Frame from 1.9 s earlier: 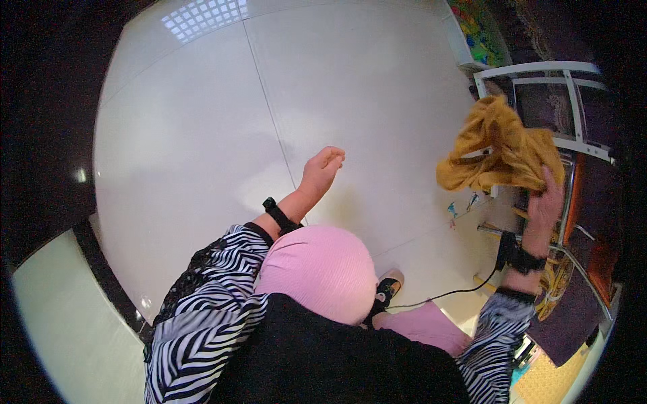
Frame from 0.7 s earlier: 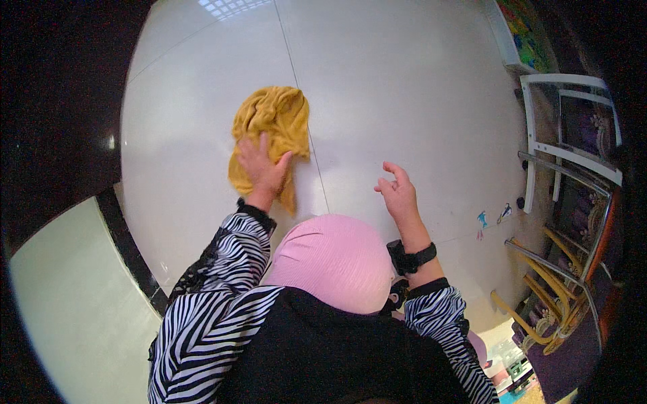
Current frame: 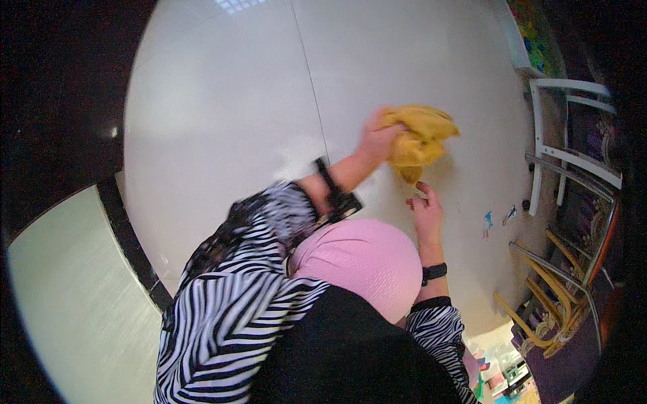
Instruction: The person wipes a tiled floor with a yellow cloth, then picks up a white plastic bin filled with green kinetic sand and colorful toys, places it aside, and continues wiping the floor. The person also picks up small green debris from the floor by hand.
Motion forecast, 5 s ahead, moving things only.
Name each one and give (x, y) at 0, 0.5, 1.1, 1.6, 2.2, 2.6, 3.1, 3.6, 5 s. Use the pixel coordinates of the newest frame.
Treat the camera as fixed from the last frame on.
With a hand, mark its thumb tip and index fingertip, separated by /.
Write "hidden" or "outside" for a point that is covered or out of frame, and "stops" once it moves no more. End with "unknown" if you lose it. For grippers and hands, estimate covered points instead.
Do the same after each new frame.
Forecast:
yellow cloth: (418, 136) (206, 135) (450, 127) (404, 155) (339, 258) (439, 142) (394, 235) (452, 147) (422, 67)
left hand: (402, 126)/(401, 112) (215, 139)/(198, 136) (439, 136)/(434, 121) (363, 114)/(362, 107) (232, 210)/(232, 204) (238, 201)/(240, 195) (242, 194)/(243, 191) (263, 165)/(263, 158) (401, 62)/(391, 26)
right hand: (415, 198)/(417, 185) (378, 184)/(378, 173) (422, 206)/(429, 200) (403, 144)/(405, 127) (356, 274)/(349, 269) (446, 153)/(452, 135) (405, 266)/(404, 264) (466, 161)/(467, 155) (488, 146)/(493, 107)

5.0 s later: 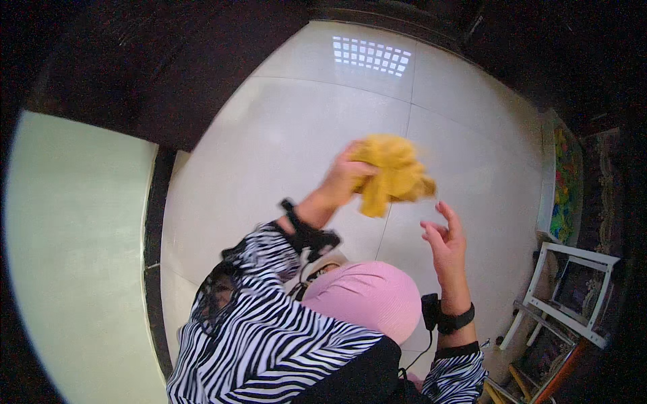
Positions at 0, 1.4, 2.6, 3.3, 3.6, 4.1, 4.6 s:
yellow cloth: (389, 172) (490, 214) (471, 241) (468, 171) (425, 118) (316, 136) (291, 148)
left hand: (376, 168)/(380, 144) (472, 231)/(484, 225) (473, 243)/(477, 236) (463, 151)/(465, 146) (426, 92)/(418, 85) (303, 103)/(289, 102) (300, 121)/(291, 119)
right hand: (430, 229)/(441, 203) (447, 277)/(448, 272) (462, 296)/(460, 288) (473, 238)/(467, 233) (459, 244)/(454, 238) (474, 282)/(471, 279) (488, 286)/(485, 284)

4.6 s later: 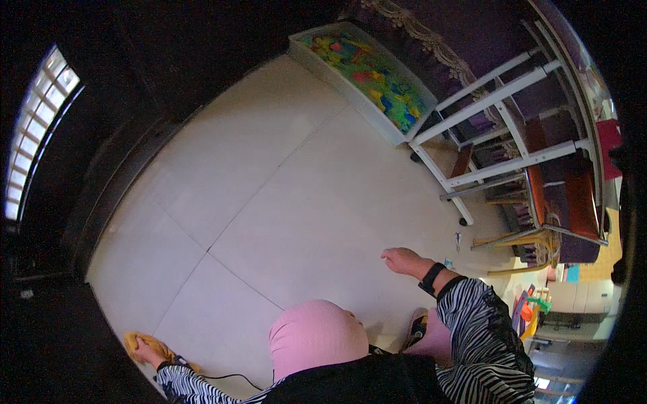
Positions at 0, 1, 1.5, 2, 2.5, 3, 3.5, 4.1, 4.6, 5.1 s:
yellow cloth: (155, 347) (436, 286) stops
white plastic bin of green sand and toys: (364, 81) (364, 81) (388, 82) (385, 86) (369, 107) (366, 170) (359, 198) (345, 200) (342, 196) (355, 207)
left hand: (134, 323)/(130, 325) (350, 214)/(341, 199) (280, 283)/(275, 280) (283, 284)/(279, 282) (290, 265)/(286, 263) (283, 242)/(281, 239) (310, 267)/(306, 274) (235, 172)/(226, 185) (206, 177)/(209, 183) (205, 212)/(213, 216)
right hand: (394, 256)/(390, 255) (418, 157)/(414, 151) (398, 134)/(400, 133) (392, 140)/(394, 138) (372, 178)/(373, 176) (415, 253)/(414, 250) (433, 260)/(430, 250) (429, 188)/(421, 192) (434, 178)/(426, 178) (433, 192)/(425, 194)

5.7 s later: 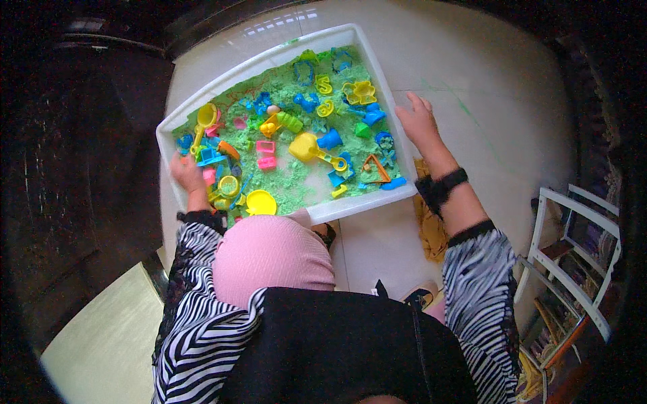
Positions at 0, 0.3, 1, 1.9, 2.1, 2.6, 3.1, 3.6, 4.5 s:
left hand: (187, 153)/(180, 148) (330, 111)/(330, 98) (322, 120)/(318, 119) (319, 127)/(318, 135) (321, 132)/(318, 140) (314, 131)/(316, 139) (306, 131)/(303, 132) (303, 127)/(304, 122) (297, 120)/(295, 109)
right hand: (397, 106)/(408, 94) (462, 215)/(466, 192) (486, 284)/(494, 257) (479, 279)/(485, 253) (478, 279)/(483, 253) (475, 278)/(480, 251) stops

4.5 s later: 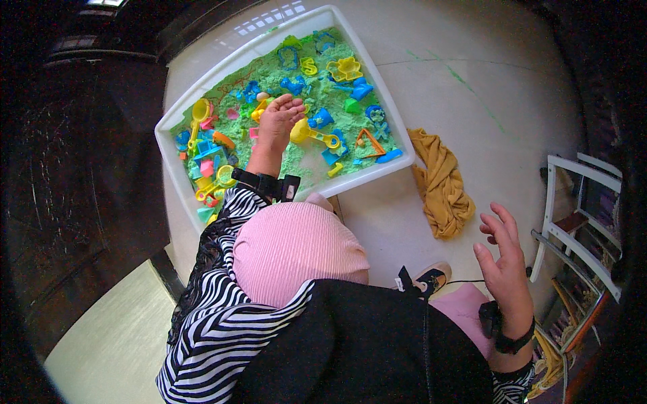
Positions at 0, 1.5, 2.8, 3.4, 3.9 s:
left hand: (294, 105)/(292, 95) (313, 123)/(313, 115) (362, 62)/(349, 37) (310, 44)/(304, 32) (292, 41)/(275, 25)

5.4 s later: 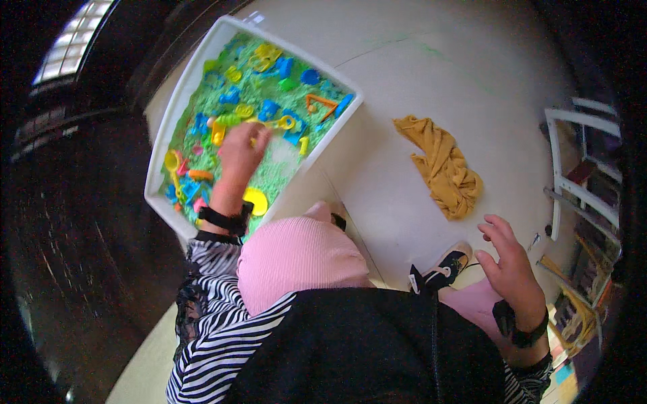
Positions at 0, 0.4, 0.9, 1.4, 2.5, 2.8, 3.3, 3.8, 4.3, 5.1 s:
white plastic bin of green sand and toys: (248, 121) (243, 136) (220, 148) (241, 133) (240, 145) (239, 149) (254, 127) (243, 133) (249, 135) (266, 158)
left hand: (273, 134)/(263, 130) (282, 190)/(282, 182) (220, 158)/(219, 147) (261, 172)/(252, 162) (263, 168)/(253, 156) (255, 167)/(243, 156) (271, 174)/(261, 162) (278, 172)/(271, 163) (291, 158)/(277, 151) (507, 187)/(518, 153)
right hand: (484, 254)/(484, 226) (488, 241)/(485, 209) (488, 249)/(485, 224) (491, 250)/(487, 224) (436, 227)/(429, 212) (295, 249)/(285, 244) (294, 159)/(281, 135) (406, 68)/(420, 55) (508, 101)/(473, 82) (554, 170)/(532, 153)

